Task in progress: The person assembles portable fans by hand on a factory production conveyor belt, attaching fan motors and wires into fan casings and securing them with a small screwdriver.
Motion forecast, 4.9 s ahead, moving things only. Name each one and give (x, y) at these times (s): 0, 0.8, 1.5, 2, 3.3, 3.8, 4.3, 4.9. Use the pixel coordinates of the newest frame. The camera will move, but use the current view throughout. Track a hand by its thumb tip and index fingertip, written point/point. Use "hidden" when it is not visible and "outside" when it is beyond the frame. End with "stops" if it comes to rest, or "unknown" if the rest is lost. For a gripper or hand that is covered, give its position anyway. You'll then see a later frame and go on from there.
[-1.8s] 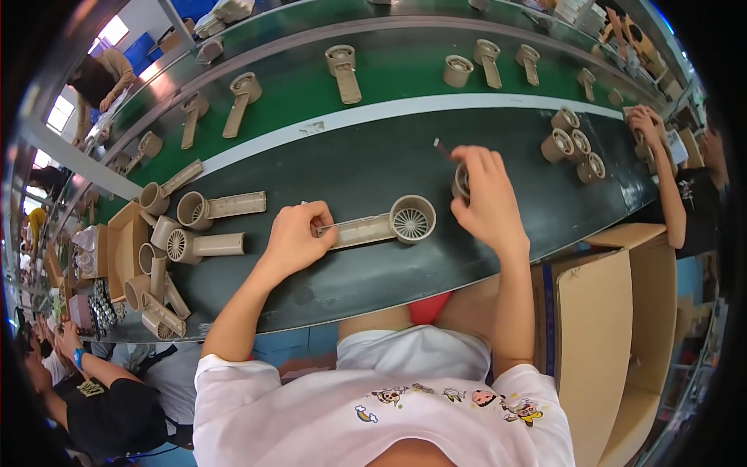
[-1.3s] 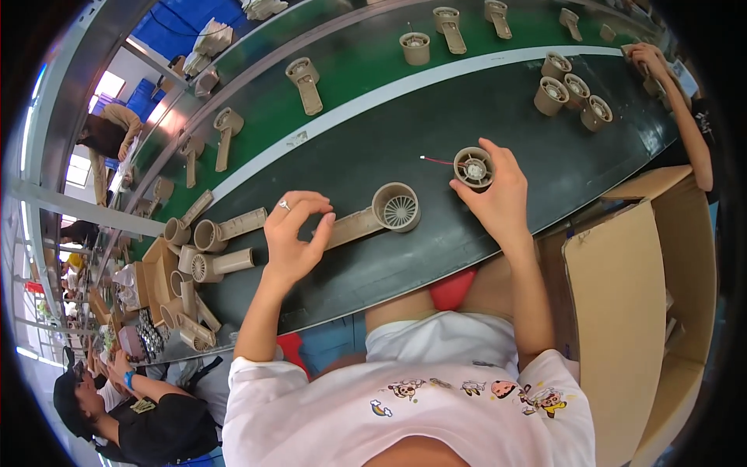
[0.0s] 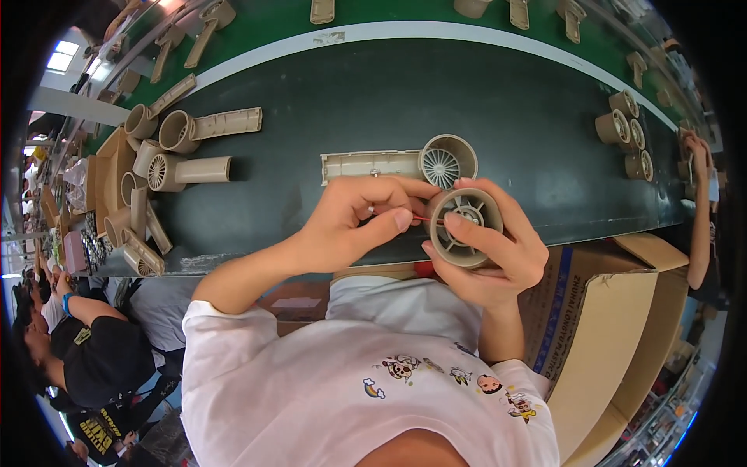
beige fan casing with handle: (403, 165) (403, 165) (408, 167) (402, 184) (353, 193) (293, 44) outside outside
round fan motor with wire: (465, 225) (414, 206) (234, 262) (252, 249) (249, 271) (290, 27) outside outside
round fan motor with wire: (472, 6) (472, 6) (472, 6) (472, 6) (472, 6) (472, 6) (472, 6) (409, 74)
left hand: (407, 213)/(405, 230) (402, 200)/(389, 162) (416, 185)/(416, 168) (405, 179)/(401, 176) (359, 169)/(355, 164) (280, 62)/(277, 68) outside (413, 96)/(402, 61)
right hand: (433, 238)/(452, 214) (480, 204)/(480, 179) (451, 180)/(448, 168) (437, 188)/(447, 170) (437, 196)/(447, 191) (395, 64)/(396, 51) (383, 77)/(387, 70) (398, 99)/(408, 52)

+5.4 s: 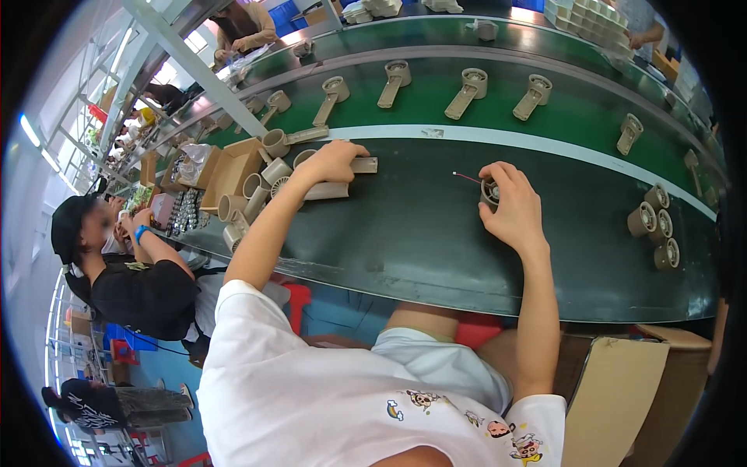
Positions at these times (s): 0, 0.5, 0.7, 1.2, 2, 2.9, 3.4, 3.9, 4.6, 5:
round fan motor with wire: (493, 190) (499, 190) (506, 191) (515, 194) (553, 194) (510, 255) (507, 265) (496, 265) (504, 226) (493, 221)
beige fan casing with handle: (341, 165) (382, 133) (405, 134) (415, 144) (475, 229) (472, 227) (472, 227) (472, 227) (478, 234) (480, 233)
left hand: (345, 173)/(365, 156) (364, 96)/(363, 99) (370, 106)/(378, 113) (395, 137)/(410, 137) (444, 204)/(441, 208) (477, 256)/(490, 256) (470, 256)/(486, 265) (464, 263)/(456, 265) (459, 247)/(466, 226) (480, 246)/(482, 233)
right hand: (489, 205)/(485, 176) (490, 202)/(492, 174) (494, 204)/(500, 176) (499, 205)/(512, 179) (539, 202)/(551, 176) (497, 274)/(517, 240) (485, 289)/(505, 273) (485, 289)/(492, 268) (517, 251)/(510, 231) (508, 248)/(499, 226)

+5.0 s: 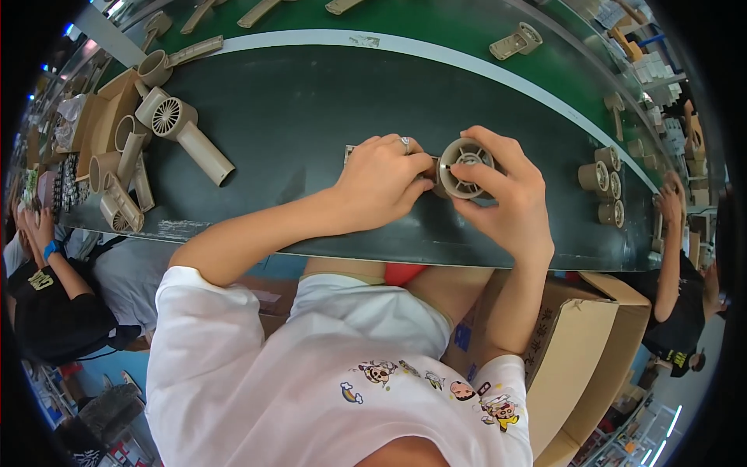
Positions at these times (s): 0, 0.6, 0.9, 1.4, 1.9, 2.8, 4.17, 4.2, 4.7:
round fan motor with wire: (467, 168) (457, 168) (462, 167) (458, 180) (444, 184) (443, 94) outside stops
beige fan casing with handle: (427, 170) (422, 185) (421, 180) (420, 179) (413, 178) (399, 99) outside stops
beige fan casing with handle: (175, 61) (175, 61) (175, 61) (175, 61) (175, 61) (175, 61) (288, 19) (302, 20) (489, 173)
left hand: (425, 185)/(427, 170) (415, 185)/(413, 180) (414, 181)/(412, 176) (402, 176)/(403, 169) (379, 167)/(372, 162) (341, 93)/(332, 94) outside outside (437, 95)/(444, 120)
right hand: (465, 193)/(461, 169) (443, 204)/(457, 179) (455, 200)/(466, 176) (459, 213)/(458, 190) (459, 205)/(445, 193) (443, 216)/(449, 181) (443, 208)/(460, 184) (445, 207)/(465, 182) (468, 197)/(532, 160)

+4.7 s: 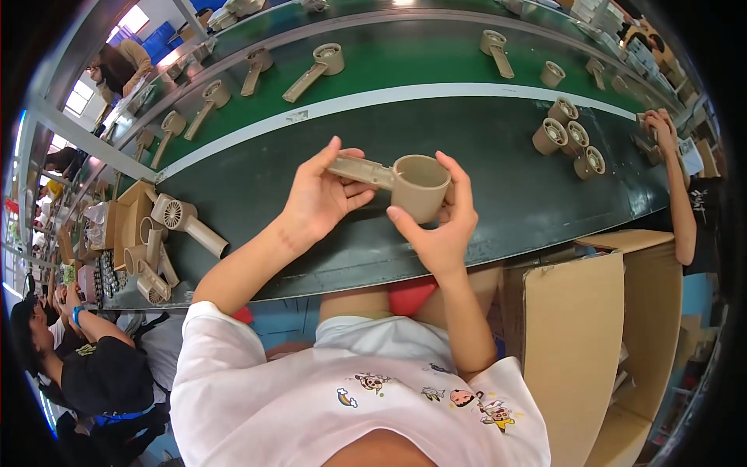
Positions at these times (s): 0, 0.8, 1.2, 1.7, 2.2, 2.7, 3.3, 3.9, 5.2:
beige fan casing with handle: (397, 182) (360, 203) (364, 208) (361, 197) (361, 198) (348, 199) (348, 199) (348, 199) (365, 198)
round fan motor with wire: (550, 137) (550, 137) (552, 136) (459, 173) (464, 183) (389, 237) (380, 251) (395, 241) (397, 181)
left hand: (338, 139)/(359, 155) (345, 230)/(342, 201) (350, 231)/(346, 199) (343, 220)/(337, 190) (345, 223)/(338, 187) (348, 272)/(349, 225) (343, 249)/(343, 265) (343, 240)/(339, 266) (344, 220)/(346, 194)
right hand: (392, 210)/(440, 152) (512, 148)/(539, 128) (528, 138)/(549, 122) (458, 195)/(434, 166) (448, 190)/(464, 155) (375, 246)/(379, 199) (351, 263)/(360, 225) (365, 266)/(373, 233) (387, 198)/(384, 184)

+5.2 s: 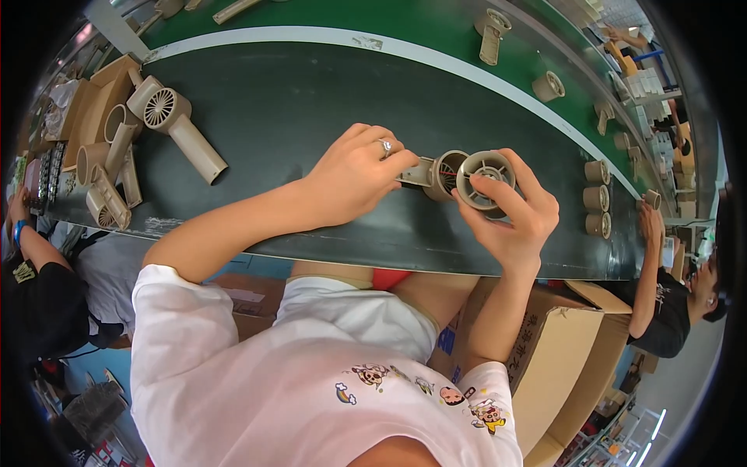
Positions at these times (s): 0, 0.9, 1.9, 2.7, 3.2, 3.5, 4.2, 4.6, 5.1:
beige fan casing with handle: (425, 174) (417, 181) (411, 183) (400, 177) (338, 13) outside outside stops
round fan motor with wire: (486, 181) (453, 168) (451, 189) (433, 186) outside outside outside stops
beige fan casing with handle: (182, 128) (182, 128) (182, 128) (182, 128) (182, 128) (182, 128) (171, 116) (262, 100) (393, 90)
left hand: (391, 186)/(412, 162) (416, 180)/(411, 181) (400, 184)/(395, 179) (363, 168)/(361, 161) (293, 28)/(286, 34) outside (150, 106)/(183, 99) (235, 113)/(227, 91) (379, 135)/(391, 91)
right hand: (465, 191)/(481, 181) (442, 198)/(452, 181) (445, 223)/(453, 204) (432, 214)/(432, 203) (422, 209)/(429, 181) (413, 207)/(420, 181) (426, 209)/(430, 190) (431, 208)/(434, 189) (481, 103)/(493, 87)

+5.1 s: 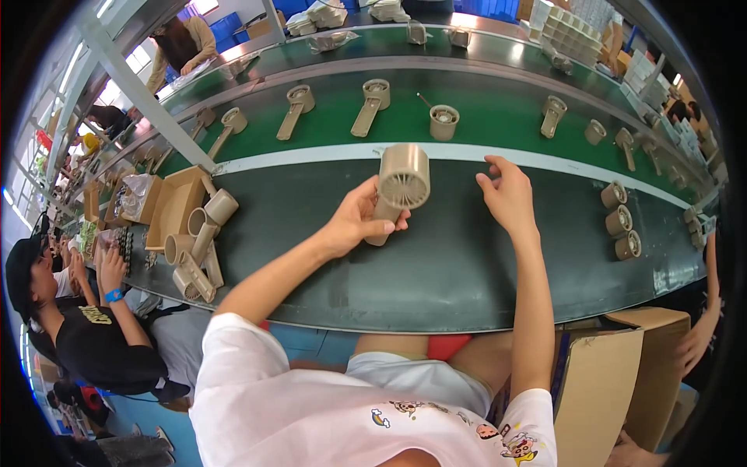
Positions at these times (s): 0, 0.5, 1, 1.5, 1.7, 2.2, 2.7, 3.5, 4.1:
beige fan casing with handle: (394, 193) (408, 230) (430, 251) stops
round fan motor with wire: (442, 121) (428, 117) (494, 236) (457, 303) (450, 307) (441, 313) (443, 318) (481, 252) (463, 243)
left hand: (396, 227)/(401, 191) (387, 245)/(402, 223) (407, 268)/(419, 232) (416, 312)/(422, 292) (410, 306)/(409, 303) (405, 301)/(392, 311) (409, 305)/(395, 314) (406, 270)/(418, 242) (414, 269)/(424, 247)
right hand: (481, 177)/(488, 159) (417, 127)/(433, 103) (488, 242)/(506, 210) (445, 320)/(456, 279) (433, 320)/(449, 288) (422, 326)/(430, 311) (426, 329)/(433, 310) (485, 274)/(480, 254) (469, 267)/(464, 250)

